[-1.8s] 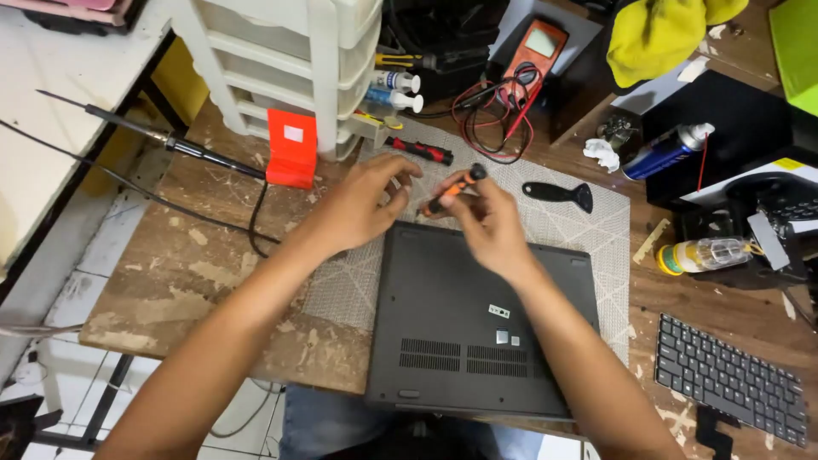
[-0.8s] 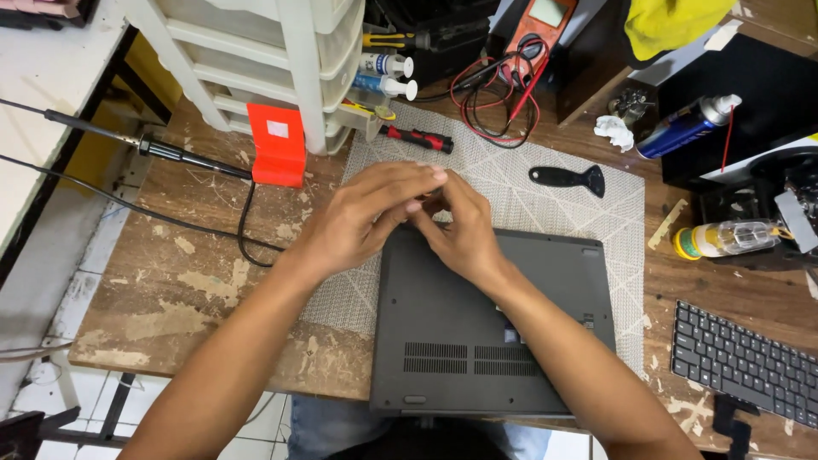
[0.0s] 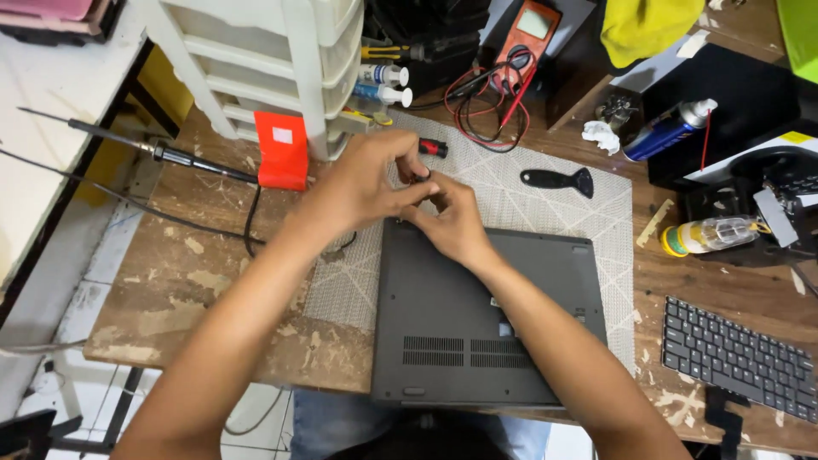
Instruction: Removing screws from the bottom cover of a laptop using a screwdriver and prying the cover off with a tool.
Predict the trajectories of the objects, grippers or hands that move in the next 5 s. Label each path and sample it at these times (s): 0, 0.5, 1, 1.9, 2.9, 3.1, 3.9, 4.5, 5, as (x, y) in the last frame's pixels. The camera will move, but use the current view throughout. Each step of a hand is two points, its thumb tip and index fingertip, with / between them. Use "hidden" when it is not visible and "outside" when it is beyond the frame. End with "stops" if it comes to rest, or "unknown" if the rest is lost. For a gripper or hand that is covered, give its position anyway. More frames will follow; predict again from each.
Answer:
orange and black precision screwdriver: (417, 185) (412, 191) (405, 192) (403, 187) (428, 194) (413, 198) (415, 184) (410, 168) (444, 162)
dark gray laptop: (488, 314) (488, 314) (488, 314) (488, 314) (488, 314) (488, 314) (491, 309) (494, 286) (496, 288)
left hand: (436, 189)/(420, 174) (427, 193)/(419, 182) (420, 200)/(413, 184) (417, 196)/(407, 179) (420, 205)/(436, 190) (425, 202)/(431, 187) (417, 196)/(421, 170) (418, 176)/(416, 156) (448, 169)/(458, 149)
right hand: (402, 206)/(412, 199) (390, 212)/(400, 193) (392, 224)/(392, 193) (387, 256)/(399, 207) (393, 242)/(404, 208) (393, 241)/(402, 211) (405, 412)/(375, 386) (399, 333)/(399, 308) (430, 175)/(442, 164)

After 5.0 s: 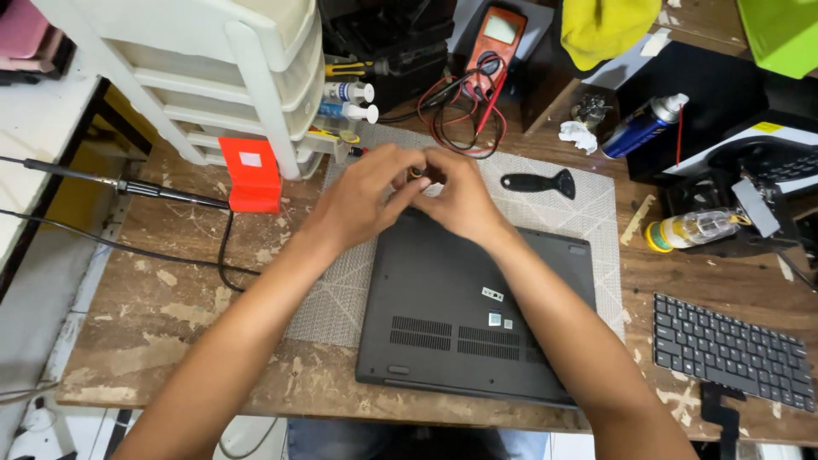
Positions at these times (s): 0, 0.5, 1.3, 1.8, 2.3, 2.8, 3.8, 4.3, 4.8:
orange and black precision screwdriver: (417, 176) (411, 174) (419, 180) (414, 178) (407, 177) (413, 172) (453, 148) (448, 153) (387, 158)
left hand: (420, 183)/(427, 163) (426, 189)/(419, 162) (410, 177)/(430, 163) (416, 185)/(429, 160) (424, 202)/(414, 167) (413, 182)/(420, 159) (411, 201)/(416, 191) (408, 196)/(410, 189) (394, 175)/(401, 163)
right hand: (405, 189)/(416, 177) (405, 196)/(407, 186) (401, 198)/(403, 197) (395, 194)/(403, 178) (401, 202)/(409, 184) (405, 191)/(395, 187) (449, 155)/(448, 142) (433, 169)/(438, 156) (426, 199)/(405, 197)

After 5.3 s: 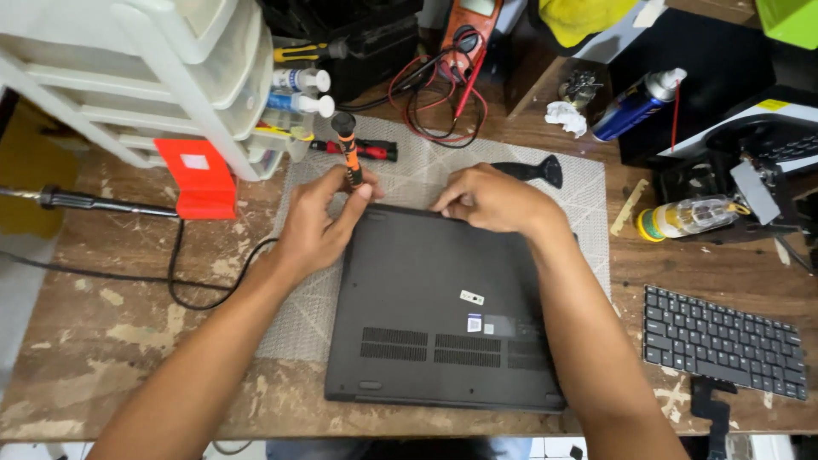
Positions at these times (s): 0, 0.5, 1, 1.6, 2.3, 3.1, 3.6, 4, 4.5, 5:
orange and black precision screwdriver: (351, 164) (353, 168) (344, 177) (375, 171) (393, 235) (365, 266) (360, 266) (360, 278) (346, 284) (345, 267)
left hand: (366, 185)/(373, 186) (371, 189)/(380, 187) (370, 195)/(379, 194) (371, 191)/(375, 210) (362, 240)/(355, 229) (384, 251)/(367, 267) (395, 269)/(356, 280) (372, 279)/(362, 273) (354, 272)/(351, 265) (358, 286)/(345, 277)
right hand: (443, 214)/(434, 213) (430, 212)/(437, 208) (535, 219)/(538, 212) (514, 211)/(536, 218) (374, 259)/(376, 247) (349, 285)/(362, 277) (358, 280)/(359, 278) (362, 287)/(363, 285) (352, 276)/(339, 280) (352, 277)/(347, 271)

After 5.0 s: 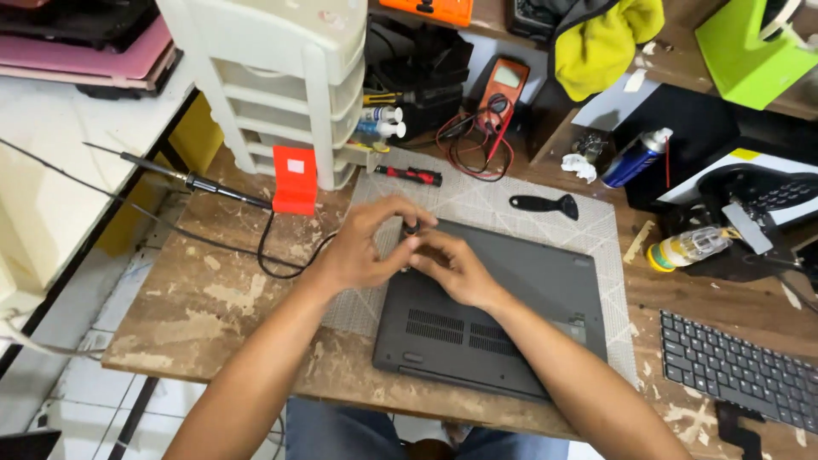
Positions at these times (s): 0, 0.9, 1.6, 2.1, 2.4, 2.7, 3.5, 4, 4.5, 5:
orange and black precision screwdriver: (409, 238) (418, 240) (416, 241) (417, 242) (419, 243) (418, 239) (422, 240) (425, 243) (428, 243) (459, 218)
left hand: (426, 237)/(417, 230) (426, 242)/(431, 230) (435, 252)/(424, 237) (436, 254)/(426, 235) (434, 250)/(432, 236) (428, 245)/(436, 233) (429, 244)/(435, 235) (435, 245)/(440, 235) (435, 249)/(435, 235) (424, 225)/(433, 218)
right hand: (407, 258)/(403, 255) (414, 263)/(416, 254) (399, 276)/(405, 246) (408, 261)/(418, 252) (406, 266)/(415, 250) (409, 257)/(407, 250) (412, 258)/(408, 256) (412, 261)/(407, 260) (400, 269)/(404, 249) (451, 233)/(445, 216)

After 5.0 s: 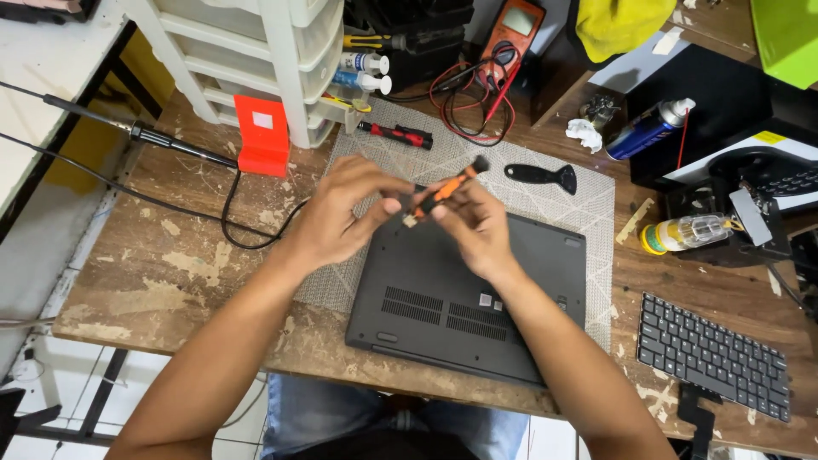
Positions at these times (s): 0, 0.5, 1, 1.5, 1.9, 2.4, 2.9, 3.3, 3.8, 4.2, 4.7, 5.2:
orange and black precision screwdriver: (445, 192) (468, 186) (471, 191) (533, 229) (548, 253) (537, 236) (523, 206) (517, 231) (507, 248) (574, 222) (623, 245) (605, 263)
dark gray laptop: (469, 282) (469, 282) (469, 282) (469, 282) (469, 282) (469, 279) (464, 262) (466, 262) (467, 262) (471, 262) (474, 264) (496, 265)
left hand: (403, 205)/(414, 193) (411, 211)/(412, 205) (425, 206)/(432, 197) (505, 277)/(514, 231) (508, 227)/(510, 215) (490, 211)/(480, 186) (479, 193)/(468, 179) (477, 192)/(469, 180) (473, 195)/(468, 184) (482, 204)/(482, 196) (531, 279)/(551, 249) (579, 231)/(593, 217)
right hand: (434, 209)/(429, 189) (458, 190)/(465, 179) (442, 197)/(456, 184) (516, 236)/(517, 227) (544, 254)/(538, 250) (531, 238)/(525, 228) (520, 207)/(516, 196) (502, 237)/(507, 225) (491, 253)/(494, 243) (556, 226)/(559, 216) (607, 248)/(641, 218) (585, 276)/(626, 254)

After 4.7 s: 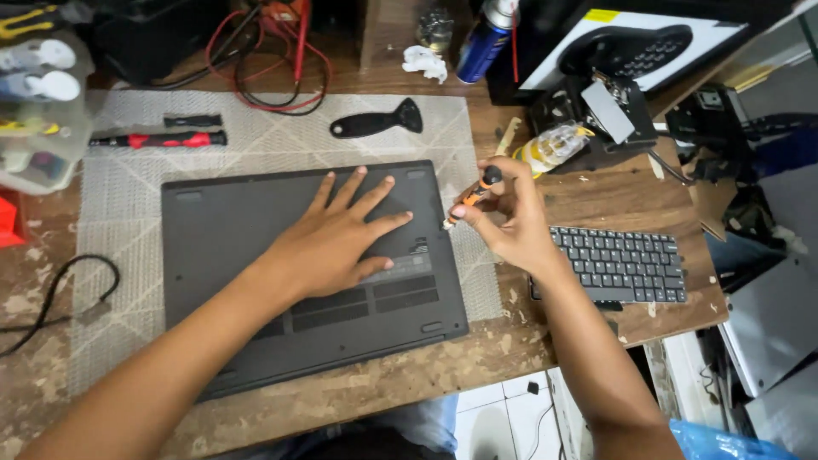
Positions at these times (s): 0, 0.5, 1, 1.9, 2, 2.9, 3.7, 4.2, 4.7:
orange and black precision screwdriver: (472, 197) (464, 219) stops
left hand: (384, 266)/(403, 222) (424, 193)/(438, 170) (416, 207)/(429, 188) (413, 218)/(427, 187) (414, 217)/(427, 186) (495, 239)/(490, 214) (478, 222)/(491, 209) (482, 229)/(493, 214) (479, 231)/(478, 216)
right hand: (457, 205)/(482, 159) (452, 237)/(478, 205) (460, 238)/(472, 203) (452, 237)/(471, 192) (455, 234)/(469, 190) (460, 240)/(489, 162) (457, 232)/(474, 162) (455, 242)/(481, 154) (452, 238)/(476, 158)

